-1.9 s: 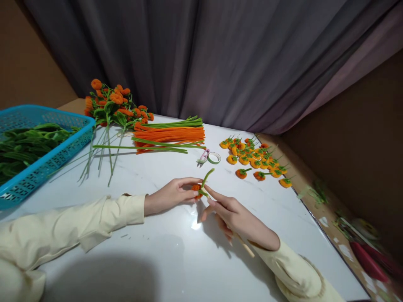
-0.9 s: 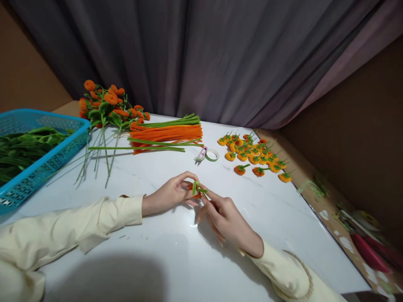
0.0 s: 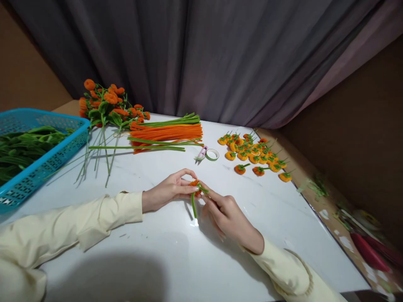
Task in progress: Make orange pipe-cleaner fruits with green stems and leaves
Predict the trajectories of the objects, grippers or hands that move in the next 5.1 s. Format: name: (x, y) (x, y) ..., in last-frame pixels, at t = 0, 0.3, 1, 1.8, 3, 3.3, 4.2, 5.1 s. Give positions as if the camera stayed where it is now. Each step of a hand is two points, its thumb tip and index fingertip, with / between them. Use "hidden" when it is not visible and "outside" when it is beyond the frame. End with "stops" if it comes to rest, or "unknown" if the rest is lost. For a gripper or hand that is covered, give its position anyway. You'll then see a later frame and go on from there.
orange pipe-cleaner fruit with green stem: (196, 188) (197, 188) (196, 185) (192, 186) (194, 197) (197, 195) (197, 195) (195, 201)
thin wooden stick: (241, 244) (241, 243) (224, 208) (212, 185) (225, 188) stops
left hand: (199, 188)/(197, 180) (198, 183)/(198, 181) (201, 188)/(199, 183) (192, 180)/(194, 183) (198, 192)/(199, 192) (200, 190)/(201, 188) (199, 193)/(204, 191) (195, 200)/(201, 198)
right hand: (204, 199)/(194, 184) (204, 193)/(198, 179) (204, 196)/(192, 189) (212, 184)/(207, 180) (208, 203)/(202, 198) (210, 201)/(201, 193) (211, 194)/(202, 194) (210, 207)/(203, 203)

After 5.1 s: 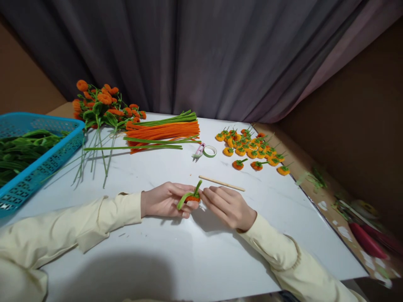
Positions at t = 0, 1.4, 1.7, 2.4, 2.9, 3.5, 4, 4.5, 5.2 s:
orange pipe-cleaner fruit with green stem: (192, 198) (192, 196) (190, 193) (191, 196) (194, 191) (194, 196) (196, 193) (198, 189) (202, 177)
left hand: (192, 196)/(198, 195) (195, 191)/(196, 193) (193, 187)/(196, 189) (193, 190)/(195, 195) (192, 193)/(197, 192) (193, 192)/(199, 183) (197, 190)/(200, 191) (193, 199)/(203, 204) (196, 175)/(193, 183)
right hand: (208, 203)/(200, 200) (208, 202)/(200, 198) (211, 201)/(201, 194) (208, 203)/(199, 198) (207, 202)/(201, 201) (210, 205)/(201, 199) (209, 200)/(205, 201) (208, 195)/(206, 202) (210, 192)/(202, 186)

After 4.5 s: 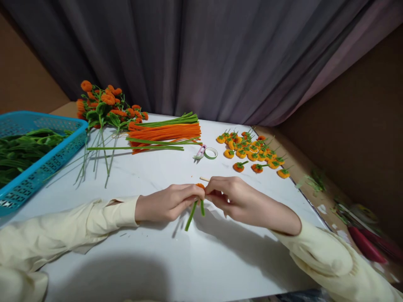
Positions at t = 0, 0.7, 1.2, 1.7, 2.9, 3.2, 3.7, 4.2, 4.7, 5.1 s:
orange pipe-cleaner fruit with green stem: (200, 190) (204, 178) (203, 174) (204, 173) (199, 181) (202, 178) (204, 176) stops
left hand: (195, 200)/(204, 205) (198, 177)/(195, 184) (206, 181)/(198, 190) (204, 178)/(194, 193) (201, 182)/(196, 194) (196, 168)/(194, 172) (199, 177)/(198, 179) (206, 173)/(202, 179) (194, 176)/(196, 177) (192, 176)/(199, 176)
right hand: (209, 196)/(207, 203) (211, 193)/(203, 187) (213, 191)/(205, 182) (211, 193)/(205, 183) (205, 189)/(205, 196) (208, 184)/(206, 190) (210, 186)/(203, 189) (210, 186)/(202, 186) (203, 180)/(203, 187) (203, 180)/(203, 185)

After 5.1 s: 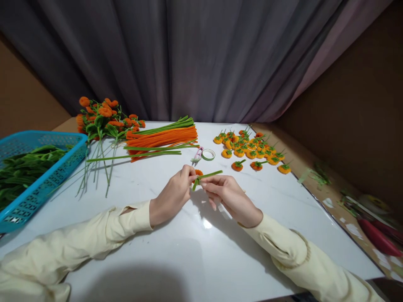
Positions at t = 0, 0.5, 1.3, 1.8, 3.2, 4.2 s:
orange pipe-cleaner fruit with green stem: (198, 176) (194, 183) (191, 196) (194, 197) (194, 199) (197, 203)
left hand: (189, 179)/(195, 179) (192, 179)/(192, 182) (196, 202)/(195, 197) (192, 200)/(194, 195) (196, 203)/(193, 197) (197, 206)/(198, 200)
right hand: (199, 183)/(199, 187) (204, 189)/(206, 187) (201, 199)/(199, 205) (202, 197)/(200, 192) (204, 198)/(203, 202) (203, 195)/(201, 199)

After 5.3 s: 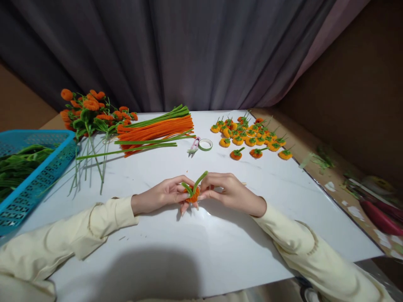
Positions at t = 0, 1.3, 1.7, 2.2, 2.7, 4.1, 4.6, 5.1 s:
orange pipe-cleaner fruit with green stem: (193, 195) (188, 179) (187, 179) (185, 179) (183, 180) (184, 183) (186, 190) (187, 185)
thin wooden stick: (243, 184) (208, 176) (224, 181) (236, 175) (228, 163) hidden hidden hidden
left hand: (190, 196)/(194, 193) (190, 182)/(190, 174) (189, 182)/(189, 174) (187, 180)/(191, 173) (183, 179)/(184, 175) (185, 181)/(185, 178) (185, 195)/(190, 191) (187, 192)/(189, 180)
right hand: (199, 196)/(201, 196) (212, 179)/(209, 183) (215, 181)/(207, 183) (215, 179)/(201, 168) (202, 177)/(196, 178) (206, 181)/(200, 183) (211, 179)/(198, 178) (212, 189)/(204, 194)

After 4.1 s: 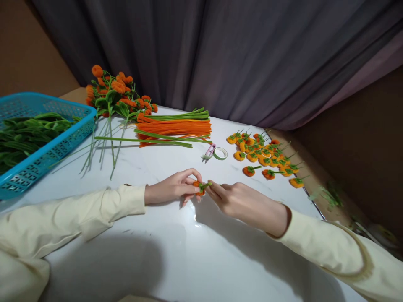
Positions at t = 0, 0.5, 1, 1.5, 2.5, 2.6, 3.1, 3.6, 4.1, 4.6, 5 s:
orange pipe-cleaner fruit with green stem: (200, 189) (202, 197) (203, 192) (202, 191) (200, 185) stops
thin wooden stick: hidden hidden hidden (213, 196) (250, 193) (250, 190) (260, 192) (275, 193) hidden hidden hidden
left hand: (204, 188)/(201, 185) (200, 203)/(205, 199) (203, 200)/(206, 188) (205, 184)/(206, 187) (203, 182)/(204, 193) (203, 182)/(202, 194) (203, 180)/(202, 189) (203, 181)/(202, 190) (202, 181)/(205, 186) (199, 190)/(207, 182) (202, 185)/(207, 183)
right hand: (223, 193)/(214, 192) (230, 193)/(214, 188) (227, 202)/(217, 205) (215, 197)/(207, 201) (221, 194)/(212, 191) (222, 192)/(213, 191) (225, 192)/(210, 192) (225, 193)/(213, 194) (224, 192)/(215, 194) (226, 195)/(205, 190) (227, 192)/(207, 180)

